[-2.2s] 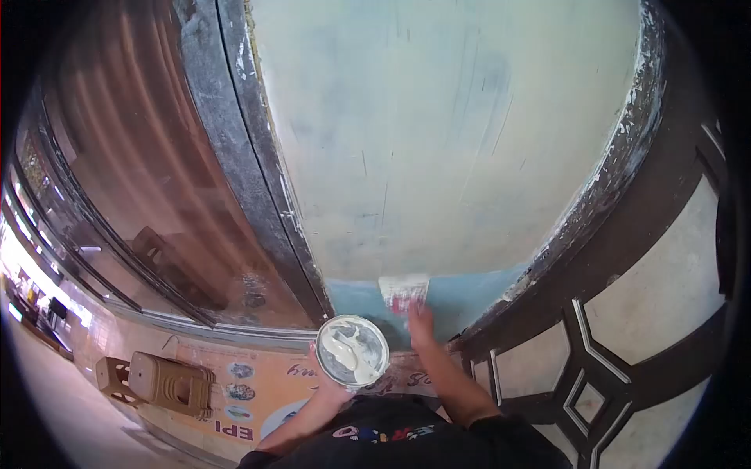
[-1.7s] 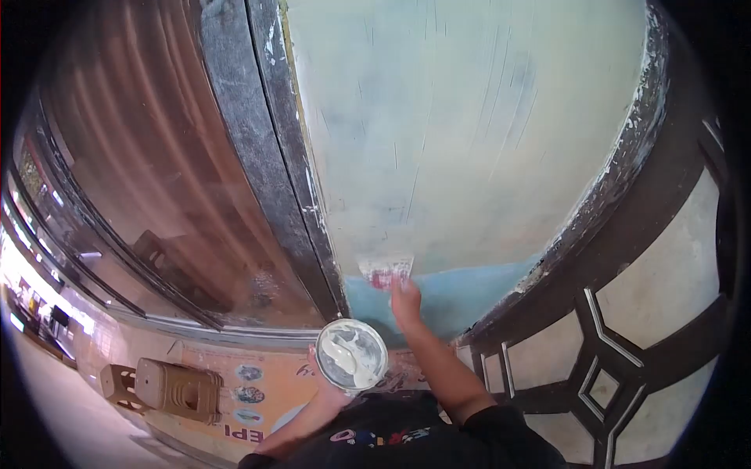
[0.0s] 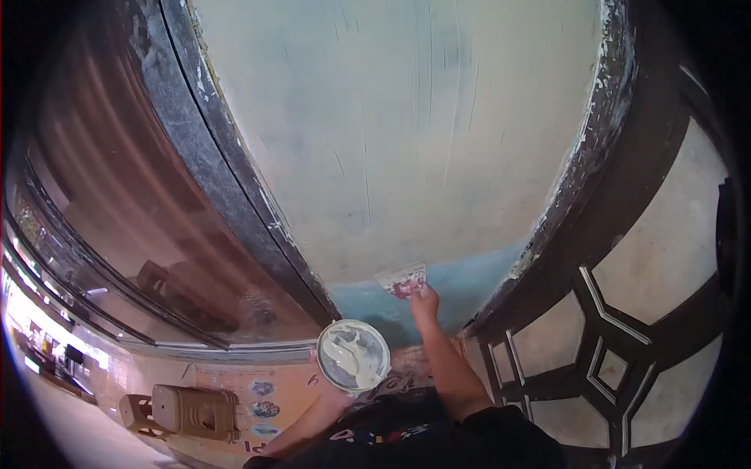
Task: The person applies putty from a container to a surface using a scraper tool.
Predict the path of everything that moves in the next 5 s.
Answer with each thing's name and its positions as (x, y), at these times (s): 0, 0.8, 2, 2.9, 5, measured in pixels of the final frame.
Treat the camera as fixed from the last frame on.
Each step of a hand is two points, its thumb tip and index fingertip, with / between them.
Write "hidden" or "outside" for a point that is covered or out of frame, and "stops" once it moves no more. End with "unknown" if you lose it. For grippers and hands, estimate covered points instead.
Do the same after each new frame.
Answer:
round putty container: hidden (398, 308) (451, 283) (410, 275) hidden
red putty scraper: (404, 281) (455, 263) (484, 248) (557, 57) hidden
right hand: (413, 283)/(415, 289) (467, 248)/(466, 248) (502, 239)/(500, 233) (579, 68)/(575, 56) unknown

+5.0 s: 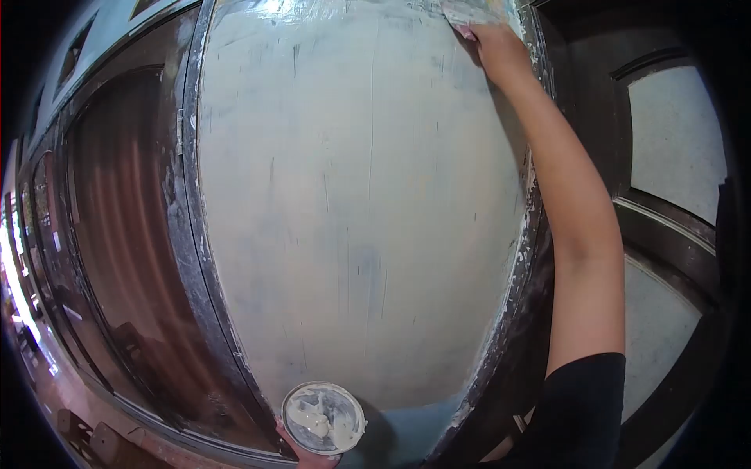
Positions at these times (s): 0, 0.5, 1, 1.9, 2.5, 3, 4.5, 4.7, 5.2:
round putty container: hidden hidden (315, 419) hidden hidden (257, 417) (289, 426) (291, 431) (290, 443)
red putty scraper: (465, 23) (475, 38) outside hidden hidden hidden (303, 409) (310, 411) (324, 437)
right hand: (483, 39)/(472, 26) (493, 56)/(483, 43) (446, 2)/outside (320, 0)/outside (237, 9)/(233, 6) (225, 16)/(219, 12) (320, 414)/(327, 406) (323, 417)/(331, 413) (349, 436)/(339, 439)

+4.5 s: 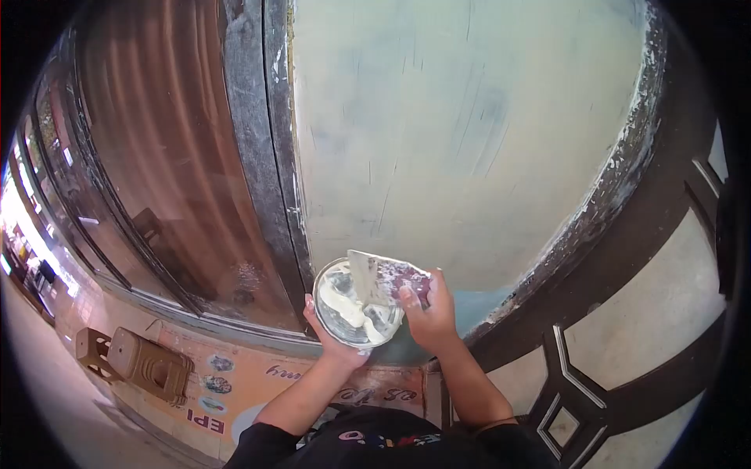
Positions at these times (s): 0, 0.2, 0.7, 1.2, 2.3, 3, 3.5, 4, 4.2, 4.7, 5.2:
round putty container: (357, 303) (358, 309) (350, 324) (386, 336) (345, 356) (359, 344) (334, 345) (321, 348) (317, 350) (305, 321) (310, 308)
red putty scraper: (387, 279) (394, 281) (392, 317) (428, 311) (398, 309) (400, 301) (387, 319) (359, 308) (358, 290) (371, 288) (354, 302)
left hand: (305, 297)/(346, 274) (306, 303)/(347, 281) (305, 316)/(342, 297) (344, 321)/(387, 308) (303, 355)/(338, 332) (318, 334)/(354, 322) (295, 332)/(330, 319) (283, 336)/(320, 325) (280, 339)/(316, 330) (264, 314)/(302, 301) (267, 305)/(307, 284)
right hand: (411, 286)/(415, 275) (412, 290)/(417, 285) (422, 316)/(406, 320) (443, 320)/(445, 293) (406, 313)/(401, 313) (409, 306)/(406, 305) (396, 324)/(393, 323) (367, 316)/(363, 319) (365, 300)/(364, 304) (383, 297)/(381, 288) (373, 312)/(367, 307)

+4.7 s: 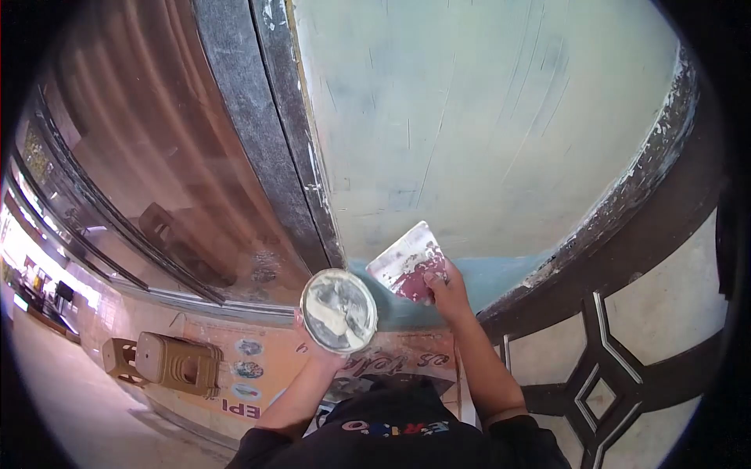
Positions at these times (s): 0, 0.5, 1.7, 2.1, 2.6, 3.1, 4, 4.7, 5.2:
round putty container: (338, 311) (345, 299) (405, 318) (438, 304) (466, 312) (468, 321) (457, 322) (488, 317) (489, 320)
red putty scraper: (410, 265) (394, 286) (435, 313) (486, 299) (506, 267) (505, 271) (532, 240) (514, 288) (506, 290)
left hand: (291, 310)/(332, 287) (295, 304)/(337, 270) (361, 310)/(399, 291) (396, 299)/(429, 275) (430, 312)/(455, 290) (433, 321)/(458, 298) (420, 314)/(451, 298) (457, 306)/(481, 292) (460, 312)/(481, 297)
right hand: (425, 275)/(421, 263) (417, 295)/(409, 289) (456, 308)/(458, 288) (498, 299)/(494, 286) (516, 272)/(510, 269) (514, 275)/(507, 271) (541, 250)/(533, 244) (521, 294)/(517, 288) (515, 289)/(510, 286)

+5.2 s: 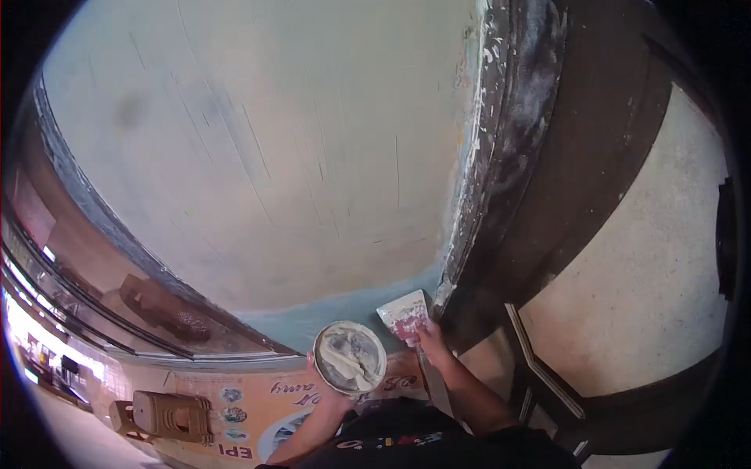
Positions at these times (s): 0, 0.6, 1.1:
round putty container: (350, 358) (335, 364) (291, 374)
red putty scraper: (405, 315) (391, 313) (362, 318)
left hand: (306, 353)/(339, 335) (293, 359)/(328, 341) (252, 369)/(282, 351)
right hand: (415, 313)/(412, 309) (404, 320)/(400, 317) (374, 325)/(370, 323)

